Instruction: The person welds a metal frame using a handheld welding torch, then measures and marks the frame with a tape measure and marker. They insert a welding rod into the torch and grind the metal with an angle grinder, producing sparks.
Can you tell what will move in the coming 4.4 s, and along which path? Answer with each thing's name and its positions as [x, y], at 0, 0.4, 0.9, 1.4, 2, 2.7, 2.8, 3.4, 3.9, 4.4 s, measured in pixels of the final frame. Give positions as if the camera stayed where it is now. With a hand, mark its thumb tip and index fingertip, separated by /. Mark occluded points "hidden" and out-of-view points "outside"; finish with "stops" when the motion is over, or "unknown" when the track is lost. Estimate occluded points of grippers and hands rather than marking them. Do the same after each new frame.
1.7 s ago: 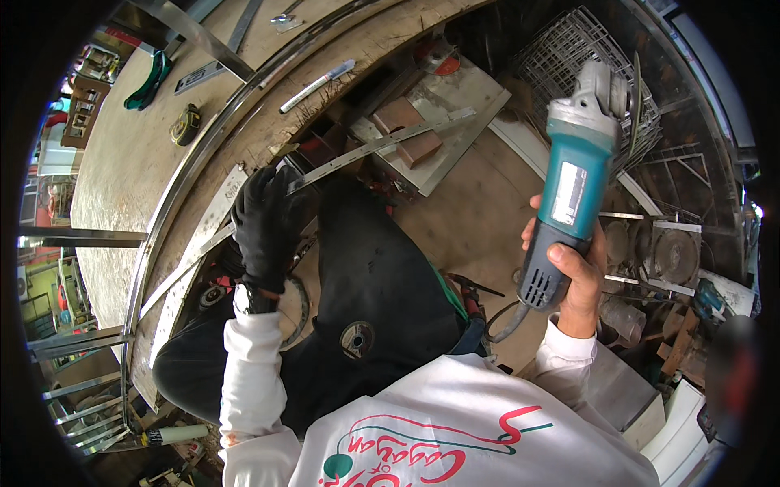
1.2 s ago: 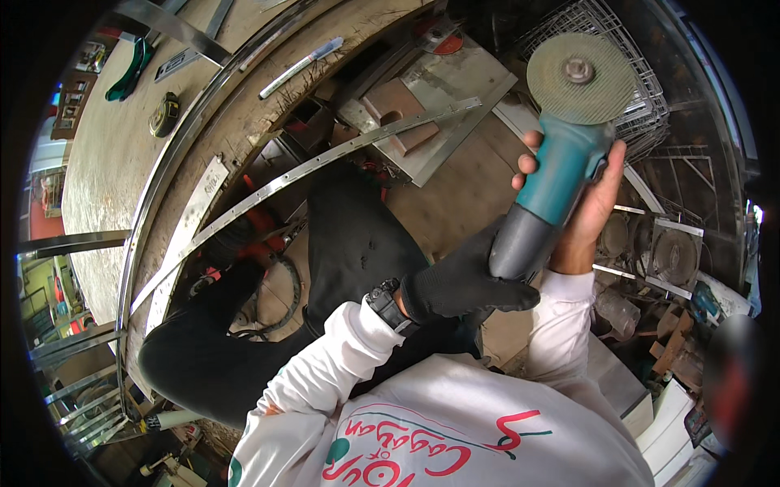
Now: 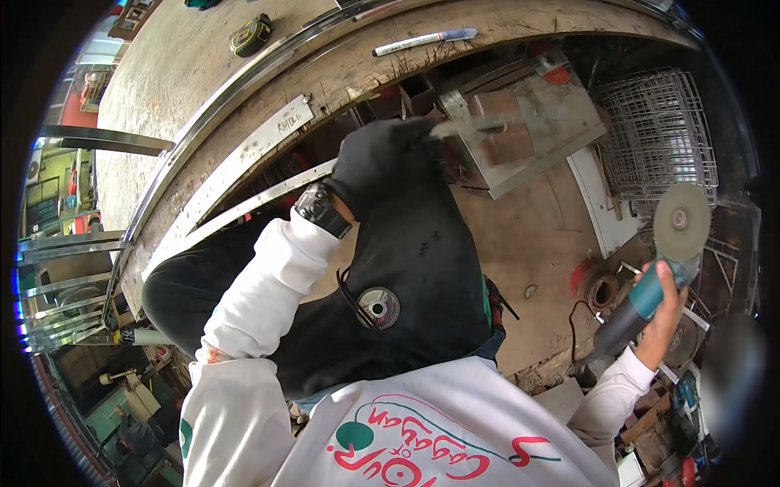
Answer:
teal angle grinder: [654, 285] [615, 257] [602, 211] [592, 194] [585, 190] [584, 194] [584, 193] stops
long perforated metal strip: [302, 179] [433, 133] [497, 113] [504, 128] stops
left hand: [434, 149]/[430, 129] [440, 143]/[441, 131] [478, 128]/[475, 129] [489, 145]/[476, 152] [493, 137]/[473, 148] [493, 139]/[471, 153] [492, 138]/[470, 152] [489, 139]/[476, 146] [475, 142]/[474, 145] [463, 148]/[468, 146]
right hand: [660, 262]/[660, 257] [607, 242]/[620, 227] [583, 210]/[603, 165] [573, 198]/[589, 154] [567, 200]/[584, 156] [566, 203]/[584, 158] [566, 202]/[583, 157] [565, 198]/[581, 157] [564, 194]/[577, 156] [560, 193]/[578, 155]

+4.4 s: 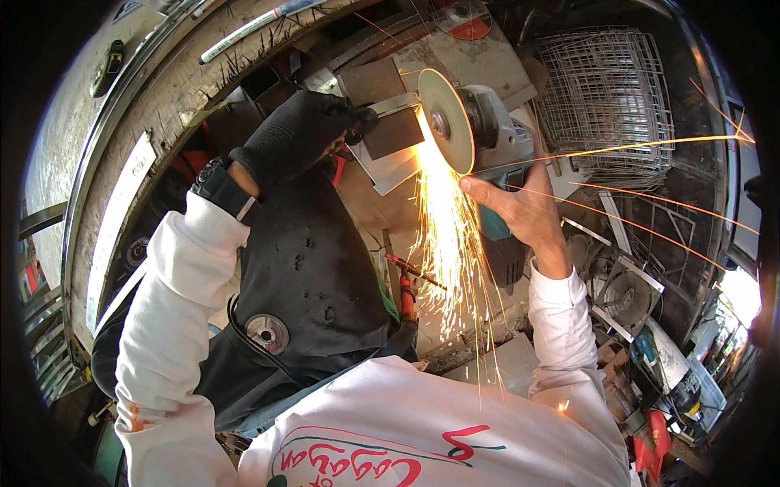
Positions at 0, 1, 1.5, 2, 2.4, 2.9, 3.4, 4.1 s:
teal angle grinder: [495, 173] [495, 173] [498, 171] [501, 174] [501, 169] [497, 177] [490, 171] [501, 220]
long perforated metal strip: [384, 107] [384, 107] [387, 106] [389, 107] [387, 107] [386, 107] [386, 108] [363, 114]
left hand: [339, 138]/[346, 134] [358, 130]/[363, 128] [357, 129]/[358, 127] [362, 124]/[355, 134] [364, 129]/[361, 132] [364, 124]/[350, 133] [364, 124]/[363, 131] [360, 127]/[340, 139]
right hand: [463, 184]/[494, 129] [463, 180]/[489, 127] [464, 177]/[492, 127] [467, 181]/[493, 132] [467, 174]/[492, 129] [466, 186]/[487, 140] [460, 179]/[485, 133] [478, 216]/[504, 181]

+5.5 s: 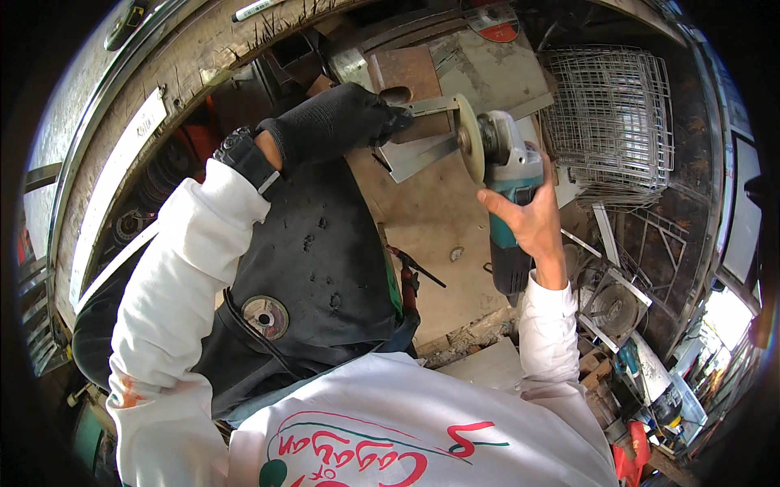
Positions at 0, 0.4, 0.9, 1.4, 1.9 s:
teal angle grinder: [512, 189] [520, 170] [526, 202] [524, 201] [514, 164]
long perforated metal strip: [418, 108] [420, 108] [377, 119] [396, 117] [402, 103]
left hand: [374, 130]/[396, 121] [374, 130]/[384, 131] [390, 129]/[378, 112] [382, 128]/[380, 114] [380, 112]/[364, 130]
right hand: [483, 194]/[519, 144] [501, 180]/[544, 125] [509, 213]/[551, 161] [503, 209]/[553, 163] [497, 177]/[549, 126]

